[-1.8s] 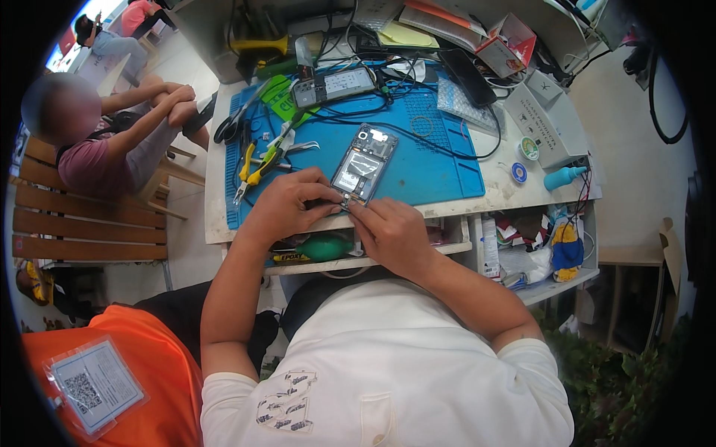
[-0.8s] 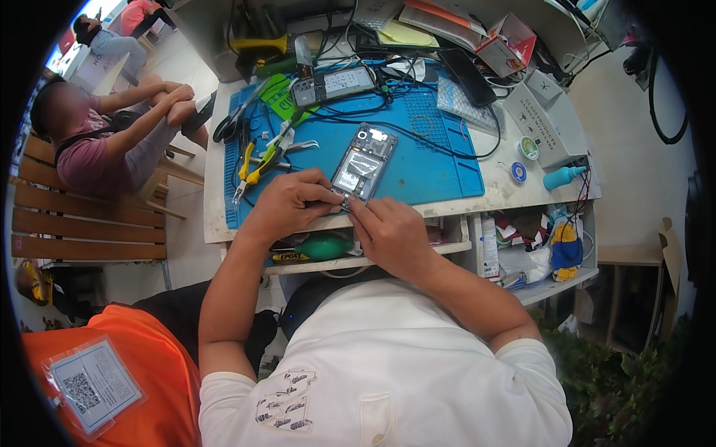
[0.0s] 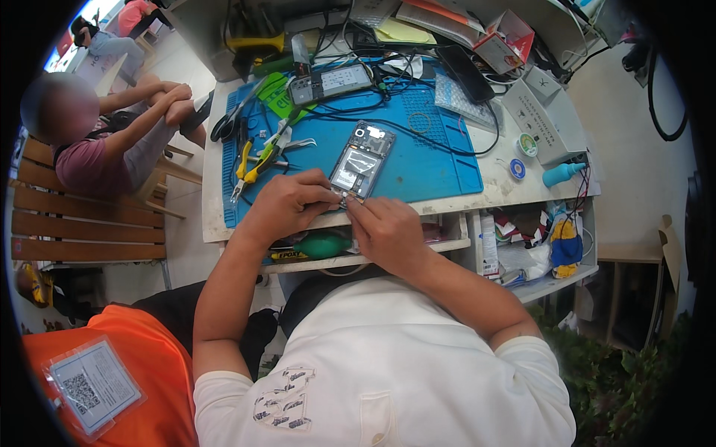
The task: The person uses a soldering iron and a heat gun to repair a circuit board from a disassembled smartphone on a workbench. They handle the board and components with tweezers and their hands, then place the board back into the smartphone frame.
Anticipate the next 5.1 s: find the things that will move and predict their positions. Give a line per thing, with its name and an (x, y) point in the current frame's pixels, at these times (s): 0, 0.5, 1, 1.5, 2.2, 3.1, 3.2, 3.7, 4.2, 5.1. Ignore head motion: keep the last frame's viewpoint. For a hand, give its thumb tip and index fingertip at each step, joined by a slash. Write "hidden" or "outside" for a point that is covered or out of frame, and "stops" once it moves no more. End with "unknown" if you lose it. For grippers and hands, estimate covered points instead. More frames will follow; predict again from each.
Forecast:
left hand: (332, 208)/(338, 199) (330, 209)/(338, 198) (329, 208)/(338, 197) (329, 209)/(337, 200) (326, 211)/(338, 201) (332, 204)/(339, 186) (330, 207)/(341, 188) (324, 199)/(332, 188) (334, 209)/(343, 194) (343, 217)/(348, 202)
right hand: (356, 217)/(351, 203) (354, 218)/(356, 207) (357, 220)/(356, 214) (354, 219)/(355, 211) (356, 220)/(359, 216) (354, 217)/(360, 198) (354, 217)/(360, 199) (354, 209)/(357, 192) (360, 215)/(362, 205) (363, 216)/(365, 205)

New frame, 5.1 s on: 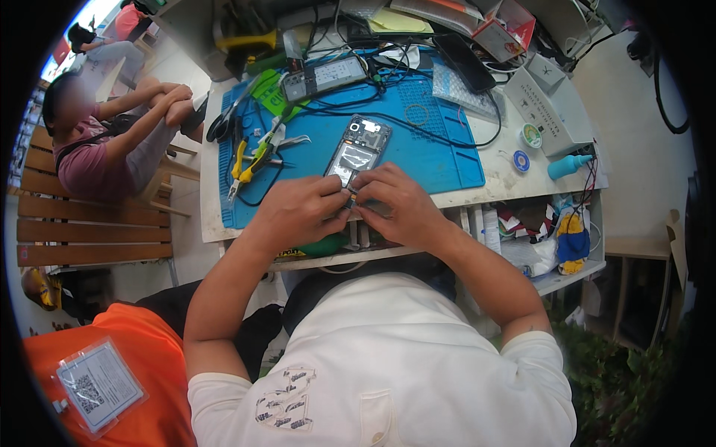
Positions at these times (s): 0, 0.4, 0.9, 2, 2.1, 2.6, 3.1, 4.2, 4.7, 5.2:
opened smartphone frame: (358, 158) (356, 158) (356, 157) (356, 158) (353, 159) (352, 173) (371, 168) (386, 169) stops
small phone circuit board: (349, 202) (344, 200) (344, 202) (350, 204) (349, 204) (351, 195) (347, 182) stops
thin black cable: (260, 198) (260, 198) (260, 198) (260, 198) (260, 198) (260, 198) (260, 198) (260, 198) (260, 198) (247, 173)
left hand: (341, 213)/(345, 198) (340, 209)/(339, 192) (339, 209)/(339, 193) (341, 212)/(343, 195) (340, 214)/(341, 198) (346, 212)/(343, 197) (288, 183)/(281, 166) (268, 174)/(254, 153) (263, 113)/(251, 114) (260, 89)/(256, 93)
right hand: (360, 212)/(362, 201) (359, 212)/(360, 200) (357, 212)/(354, 200) (368, 212)/(361, 187) (370, 211)/(357, 182) (371, 195)/(323, 166) (372, 198)/(356, 159) (449, 140)/(447, 132) (380, 192)/(369, 153) (358, 200)/(341, 163)

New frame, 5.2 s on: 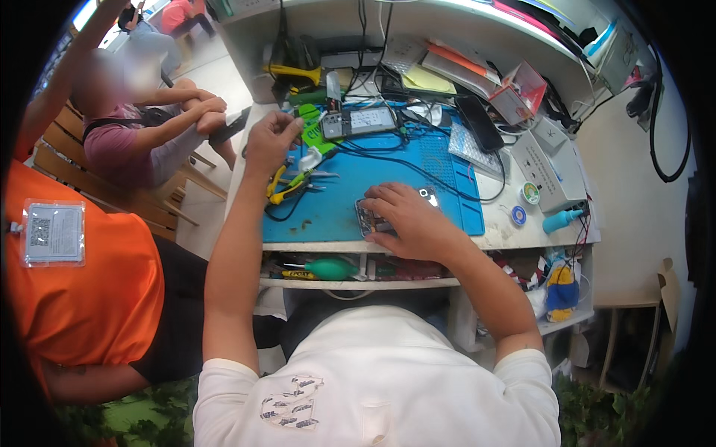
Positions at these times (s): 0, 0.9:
thin black cable: (291, 190) (305, 157)
left hand: (300, 120)/(296, 123) (306, 143)/(299, 139)
right hand: (372, 235)/(363, 200) (345, 180)/(335, 153)

